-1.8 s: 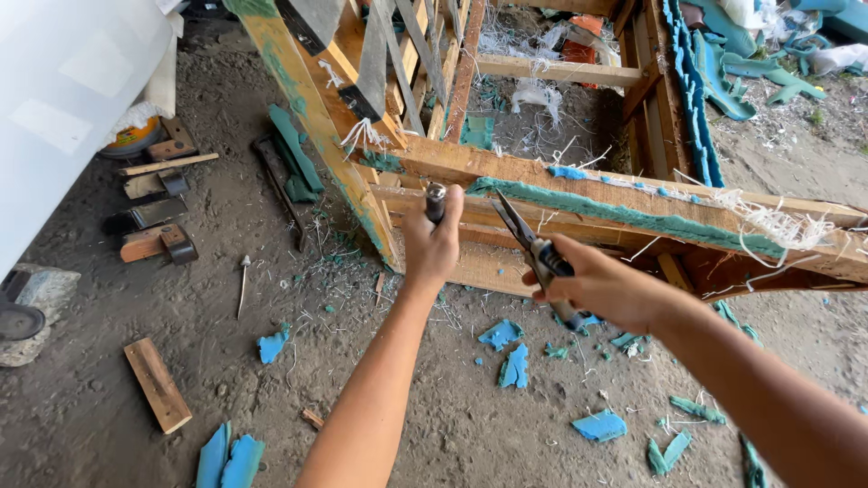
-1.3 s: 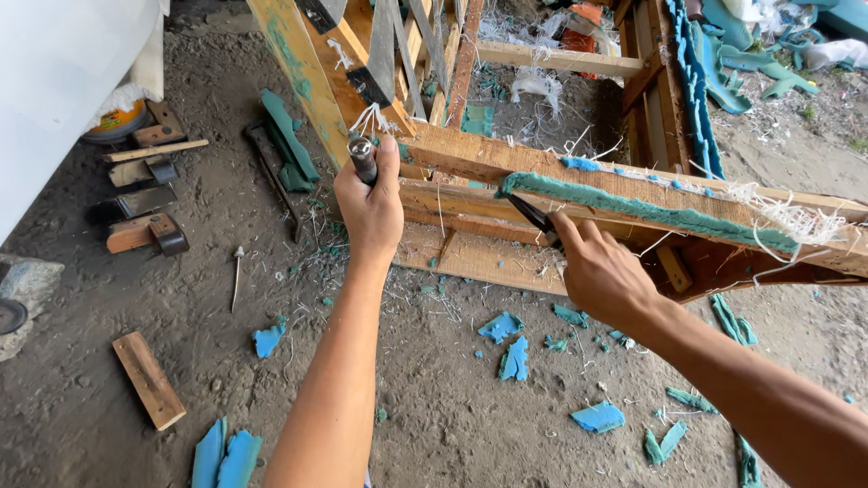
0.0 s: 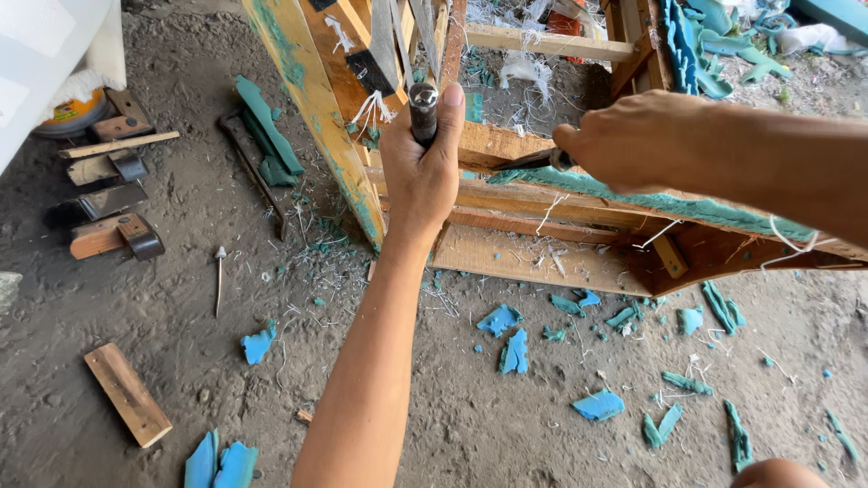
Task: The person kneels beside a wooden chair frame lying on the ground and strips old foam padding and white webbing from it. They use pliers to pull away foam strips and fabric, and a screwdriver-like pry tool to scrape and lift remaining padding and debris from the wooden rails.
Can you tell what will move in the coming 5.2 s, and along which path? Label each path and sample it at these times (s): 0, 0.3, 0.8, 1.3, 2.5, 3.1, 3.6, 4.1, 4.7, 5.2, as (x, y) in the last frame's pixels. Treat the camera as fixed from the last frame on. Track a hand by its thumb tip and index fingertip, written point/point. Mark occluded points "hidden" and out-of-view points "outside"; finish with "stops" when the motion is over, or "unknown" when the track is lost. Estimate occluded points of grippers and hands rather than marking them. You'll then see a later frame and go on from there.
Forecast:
black-handled screwdriver pry tool: (423, 115) (419, 117) (422, 116) (463, 101) (570, 111) (583, 128) (591, 87) (612, 206) (635, 332) (574, 144)
long-nose pliers: (549, 159) (569, 160) (540, 157) (592, 217) (777, 212) (795, 124) (720, 72) (730, 297) (662, 194) (686, 182)
long green foam strip: (644, 202) (655, 200) (654, 200) (659, 190) stops
left hand: (456, 94)/(446, 149) (452, 95)/(442, 150) (456, 92)/(445, 148) (519, 66)/(504, 121) (621, 73)/(577, 126) (625, 94)/(597, 129) (640, 63)/(614, 91) outside (682, 291)/(637, 305) (623, 109)/(579, 156)
right hand: (600, 155)/(587, 137) (603, 181)/(595, 168) (586, 149)/(561, 138) (655, 246)/(605, 186) (755, 281)/(832, 141) (691, 179)/(739, 5) (764, 117)/outside (713, 341)/(739, 265) (659, 235)/(659, 220) (671, 219)/(664, 192)

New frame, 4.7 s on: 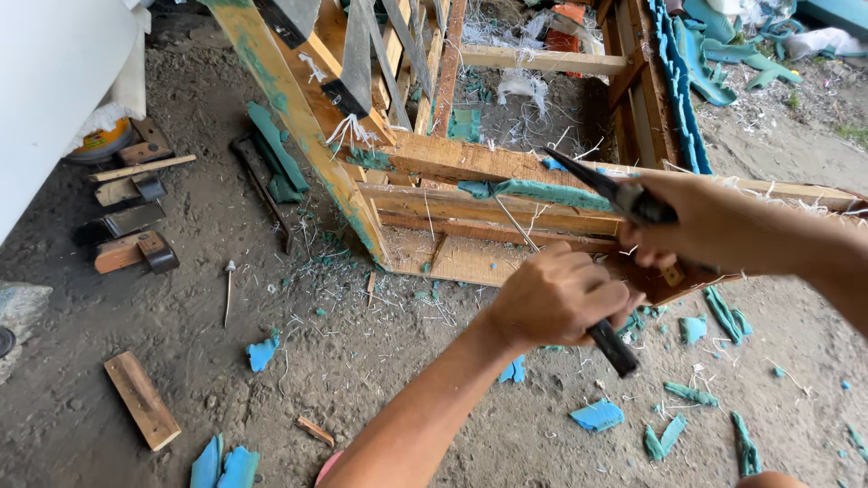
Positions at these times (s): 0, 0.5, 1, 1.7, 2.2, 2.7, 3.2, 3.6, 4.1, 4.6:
black-handled screwdriver pry tool: (601, 333) (519, 156) (546, 129) hidden hidden (371, 267) (457, 269) (468, 263) (498, 226) (526, 240)
long-nose pliers: (631, 201) (650, 189) (805, 172) (575, 63) (711, 361) (607, 223) (565, 182) (567, 168) (608, 153) (561, 166)
long green foam strip: (583, 199) (583, 199) (583, 199) (583, 199) (583, 199) (553, 196) (563, 216) (599, 209) (577, 208) (593, 207)
left hand: (643, 293)/(603, 308) (555, 124)/(528, 166) (582, 107)/(553, 144) (607, 28)/(600, 39) outside/(592, 29) (398, 234)/(408, 276) (477, 248)/(489, 283) (485, 243)/(498, 280) (520, 212)/(526, 213) (545, 221)/(553, 224)
right hand: (628, 241)/(631, 226) (636, 224)/(632, 198) (715, 224)/(736, 147) (686, 101)/(652, 37) (712, 387)/(692, 342) (621, 263)/(594, 246) (603, 202)/(606, 190) (628, 141)/(576, 135) (650, 184)/(634, 163) (599, 183)/(608, 174)

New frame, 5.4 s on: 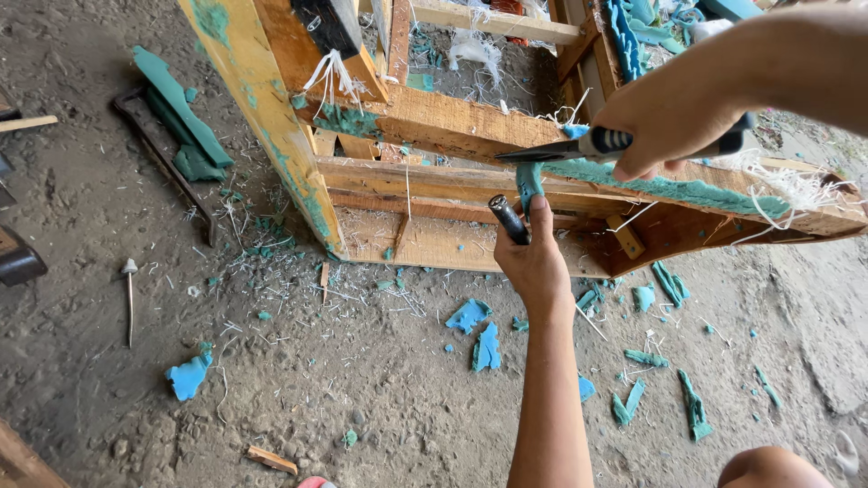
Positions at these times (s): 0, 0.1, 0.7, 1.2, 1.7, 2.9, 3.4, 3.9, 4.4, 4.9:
black-handled screwdriver pry tool: (510, 221) (511, 220) (499, 223) (463, 216) (524, 191) (543, 124) (524, 118) (720, 298) (672, 296) (679, 283)
long-nose pliers: (594, 144) (603, 131) (570, 137) (636, 114) (682, 333) (564, 372) (556, 369) (568, 359) (658, 389) (726, 337)
long green foam strip: (651, 186) (648, 183) (648, 186) (644, 185) (647, 185) (715, 186) stops
small blue foam scrap: (575, 130) (575, 130) (575, 130) (575, 130) (575, 130) hidden hidden (731, 241) hidden hidden
left hand: (537, 199)/(540, 199) (537, 197)/(542, 200) (530, 198)/(530, 201) (494, 188)/(494, 192) (519, 184)/(523, 153) (554, 134)/(548, 125) (498, 105)/(504, 109) (752, 277)/(703, 275) (712, 278)/(661, 274) (719, 262)/(665, 263)
right hand: (627, 179)/(644, 163) (641, 163)/(655, 146) (608, 133)/(615, 106) (664, 135)/(653, 119) (674, 363)/(652, 344) (561, 374)/(547, 370) (551, 371)/(537, 367) (560, 364)/(548, 355) (633, 405)/(660, 371) (711, 356)/(754, 325)

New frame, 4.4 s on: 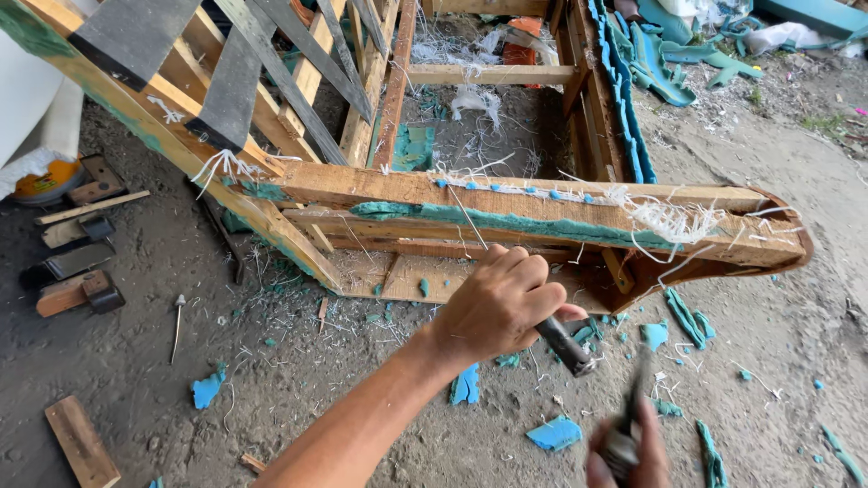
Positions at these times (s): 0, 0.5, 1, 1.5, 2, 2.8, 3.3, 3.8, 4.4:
black-handled screwdriver pry tool: (549, 329) (544, 317) (534, 340) (515, 335) (520, 333) (540, 362) (569, 330) (555, 362) (588, 354)
long-nose pliers: (627, 434) (607, 373) (591, 415) (590, 427) (563, 426) (590, 437) outside (608, 424) (645, 444)
left hand: (584, 312)/(543, 308) (577, 296)/(536, 298) (558, 320)/(523, 320) (539, 325)/(507, 321) (535, 313)/(511, 311) (570, 348)/(523, 341) (610, 299)/(556, 310) (587, 317)/(545, 330) (623, 332)/(572, 334)
right hand: (598, 449)/(632, 415) (594, 392)/(633, 361) (566, 426)/(615, 383) (564, 422)/(601, 378) (547, 437)/(582, 392) (570, 453)/(604, 408) (665, 456)/(745, 418) (586, 431)/(637, 395) (609, 465)/(675, 416)

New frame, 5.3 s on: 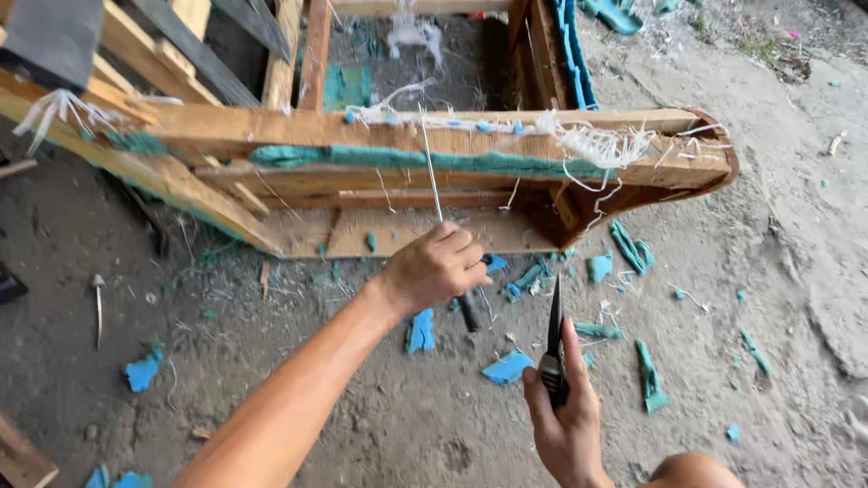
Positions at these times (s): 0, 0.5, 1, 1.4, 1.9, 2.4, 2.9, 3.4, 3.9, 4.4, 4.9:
black-handled screwdriver pry tool: (465, 301) (562, 287) (536, 295) (536, 314) (593, 295) (560, 311) (570, 299) (549, 320) (568, 282) (502, 322) (614, 302)
long-nose pliers: (552, 366) (640, 405) (589, 392) (591, 395) (777, 470) (595, 368) (676, 405) (601, 394) (667, 441) (594, 422) (736, 454)
left hand: (497, 277)/(468, 277) (605, 252)/(551, 265) (559, 268)/(515, 279) (560, 288)/(519, 290) (636, 266)/(586, 273) (594, 272)/(548, 285) (599, 280)/(559, 276) (581, 295)/(545, 293) (608, 253)/(553, 264) (527, 287)/(503, 295) (665, 277)/(606, 281)
right hand: (528, 374)/(569, 323) (591, 394)/(657, 352) (558, 375)/(596, 362) (565, 404)/(625, 364) (679, 409)/(792, 385) (585, 382)/(651, 345) (611, 394)/(675, 371) (578, 401)/(634, 359) (604, 403)/(656, 389) (562, 423)/(625, 390) (683, 425)/(794, 415)

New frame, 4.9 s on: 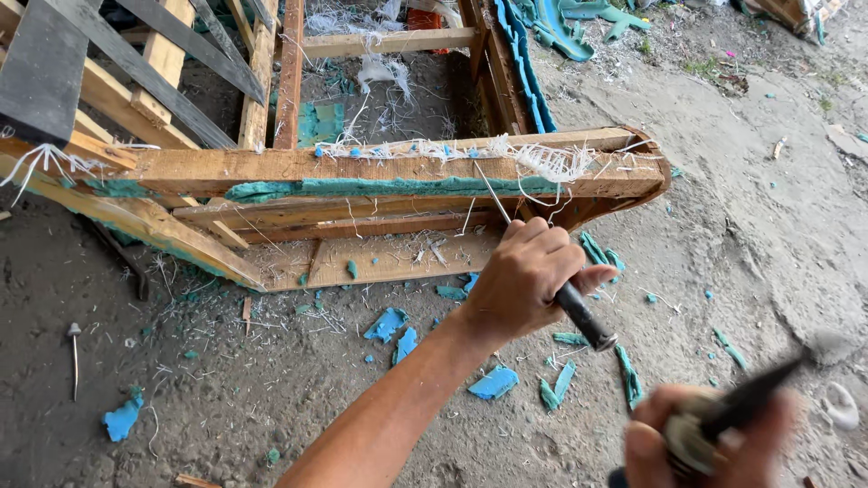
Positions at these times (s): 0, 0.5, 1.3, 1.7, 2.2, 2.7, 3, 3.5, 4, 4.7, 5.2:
black-handled screwdriver pry tool: (572, 302) (560, 306) (548, 295) (585, 329) (546, 288) (523, 398) (405, 440) (385, 437) (376, 437) (368, 422) (366, 422)
long-nose pliers: (698, 436) (584, 399) (666, 417) (638, 422) (630, 423) (617, 342) (554, 255) (553, 183) (543, 197) (541, 217) (499, 226)
frayed white webbing strip: (552, 161) (552, 161) (552, 161) (552, 161) (552, 161) (552, 161) (552, 161) (535, 152) (532, 159) (529, 175) (485, 175)
left hand: (613, 275)/(565, 284) (587, 291)/(546, 294) (559, 271)/(530, 279) (621, 310)/(578, 313) (592, 272)/(549, 274) (525, 362)/(508, 364) (432, 426)/(403, 421) (413, 423)/(376, 418) (405, 427)/(370, 421) (397, 414)/(367, 407) (390, 411)/(358, 409)
right hand: (650, 415)/(744, 393) (571, 385)/(611, 359) (612, 431)/(707, 382) (605, 432)/(681, 383) (596, 405)/(639, 394) (610, 359)/(592, 315) (559, 294)/(554, 239) (588, 212)/(581, 157) (543, 227)/(548, 218) (536, 244)/(517, 225) (506, 249)/(463, 234)

